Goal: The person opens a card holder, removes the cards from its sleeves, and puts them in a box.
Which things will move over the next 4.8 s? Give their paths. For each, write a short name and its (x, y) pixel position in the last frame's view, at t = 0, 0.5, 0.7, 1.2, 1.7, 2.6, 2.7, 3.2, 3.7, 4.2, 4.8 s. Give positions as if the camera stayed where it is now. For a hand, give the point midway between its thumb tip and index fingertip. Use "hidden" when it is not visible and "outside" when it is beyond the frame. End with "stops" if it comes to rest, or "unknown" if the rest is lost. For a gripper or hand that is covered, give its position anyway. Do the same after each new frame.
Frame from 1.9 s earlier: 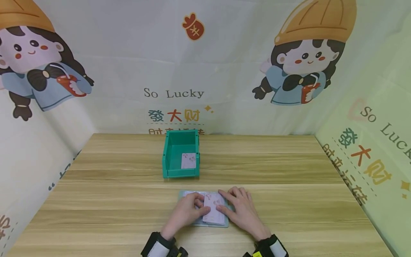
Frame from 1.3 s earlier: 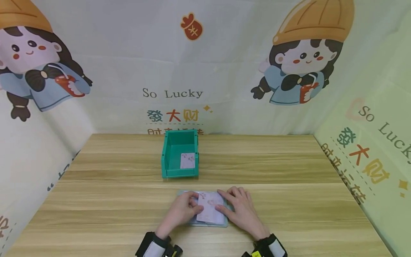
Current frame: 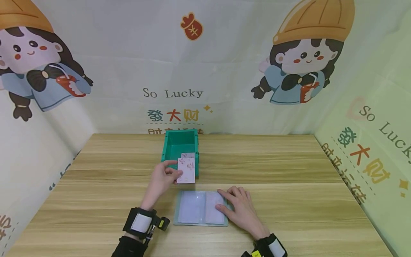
pale pink floral card: (186, 171) (184, 157) (184, 154) (186, 154) (189, 157) (188, 160) stops
left hand: (177, 164) (176, 152) (175, 149) (177, 148) (183, 153) (186, 162) (186, 162) (186, 159) (199, 198) (201, 203) (202, 204)

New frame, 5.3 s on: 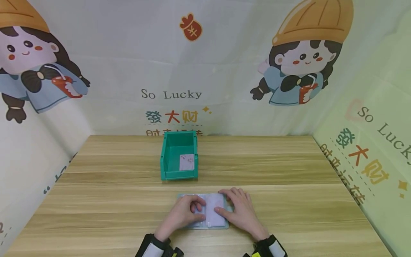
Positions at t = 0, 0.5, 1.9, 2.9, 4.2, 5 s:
left hand: (202, 206) (201, 200) (188, 191) (200, 196) stops

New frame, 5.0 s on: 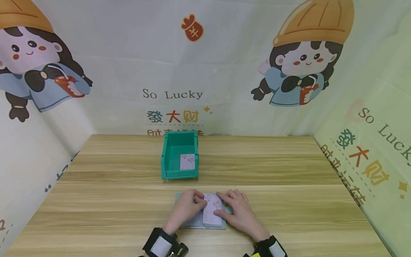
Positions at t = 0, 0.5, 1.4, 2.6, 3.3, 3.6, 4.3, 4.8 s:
pale pink floral card: (213, 209) (212, 209) (211, 209) (190, 194) (185, 164) (183, 156) (187, 156) (188, 159)
left hand: (201, 195) (201, 195) (201, 195) (185, 179) (180, 157) (177, 150) (180, 148) (182, 152)

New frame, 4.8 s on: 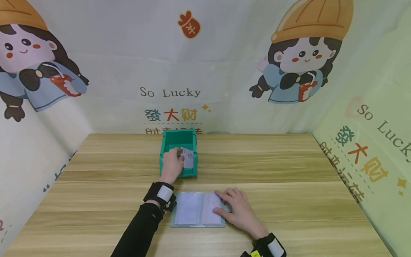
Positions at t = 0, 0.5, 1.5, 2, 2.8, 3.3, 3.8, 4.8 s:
left hand: (180, 150) (181, 157) (184, 161) (199, 203) (198, 205) (198, 205) (198, 205) (204, 195)

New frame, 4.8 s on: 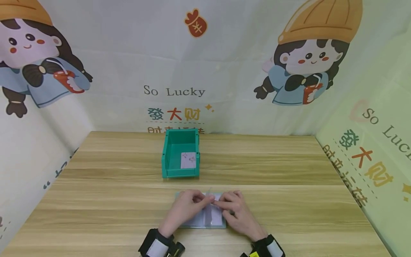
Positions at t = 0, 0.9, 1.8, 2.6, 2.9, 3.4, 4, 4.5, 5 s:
pale pink floral card: (216, 212) (216, 212) (216, 212) (216, 212) (211, 209) (210, 209) stops
left hand: (206, 195) (182, 189) (184, 196) (199, 195) (201, 195) (202, 194) (201, 193) (199, 193) (196, 193)

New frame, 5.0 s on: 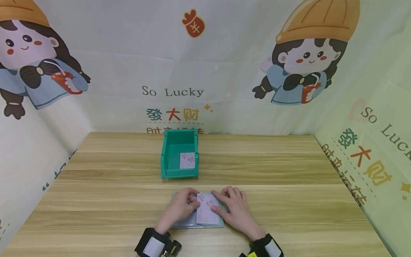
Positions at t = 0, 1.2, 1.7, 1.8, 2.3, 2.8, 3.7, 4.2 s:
pale pink floral card: (206, 208) (195, 206) (187, 193) (186, 186) (181, 161) (186, 155) (189, 160) (189, 160)
left hand: (196, 194) (187, 193) (181, 181) (180, 176) (174, 154) (180, 150) (184, 164) (189, 161)

